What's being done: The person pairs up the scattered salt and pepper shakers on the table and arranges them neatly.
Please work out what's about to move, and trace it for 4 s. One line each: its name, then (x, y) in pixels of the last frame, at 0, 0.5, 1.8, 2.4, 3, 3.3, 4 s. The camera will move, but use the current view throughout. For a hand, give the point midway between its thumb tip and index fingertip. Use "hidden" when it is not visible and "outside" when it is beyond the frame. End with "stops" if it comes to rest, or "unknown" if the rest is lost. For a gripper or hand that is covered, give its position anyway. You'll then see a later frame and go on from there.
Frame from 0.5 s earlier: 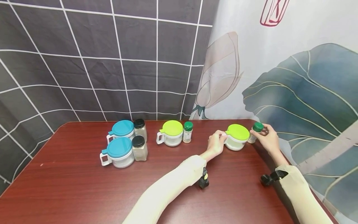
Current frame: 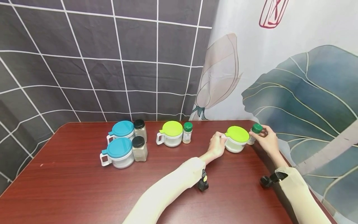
white seasoning pot with lime-green lid: (236, 139) (236, 139) (231, 141) (222, 141) (213, 142) (209, 143) (200, 146)
small shaker with dark green cap: (255, 133) (254, 134) (249, 134) (244, 135) (237, 136) (234, 136) (228, 137)
left hand: (228, 137) (228, 137) (221, 139) (213, 140) (203, 141) (199, 142) (190, 146)
right hand: (258, 130) (258, 130) (253, 130) (247, 131) (241, 131) (237, 132) (230, 134)

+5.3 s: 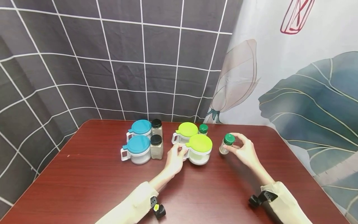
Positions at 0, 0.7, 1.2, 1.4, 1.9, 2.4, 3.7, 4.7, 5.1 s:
white seasoning pot with lime-green lid: (200, 149) (194, 149) (190, 150) stops
small shaker with dark green cap: (227, 144) (219, 145) (215, 145) (214, 146) (211, 148) (211, 149) (211, 149) (207, 148) (206, 148)
left hand: (190, 149) (184, 149) (180, 150) stops
right hand: (229, 140) (222, 142) (217, 142) (216, 143) (213, 144) (213, 146) (213, 147) (209, 147) (208, 146)

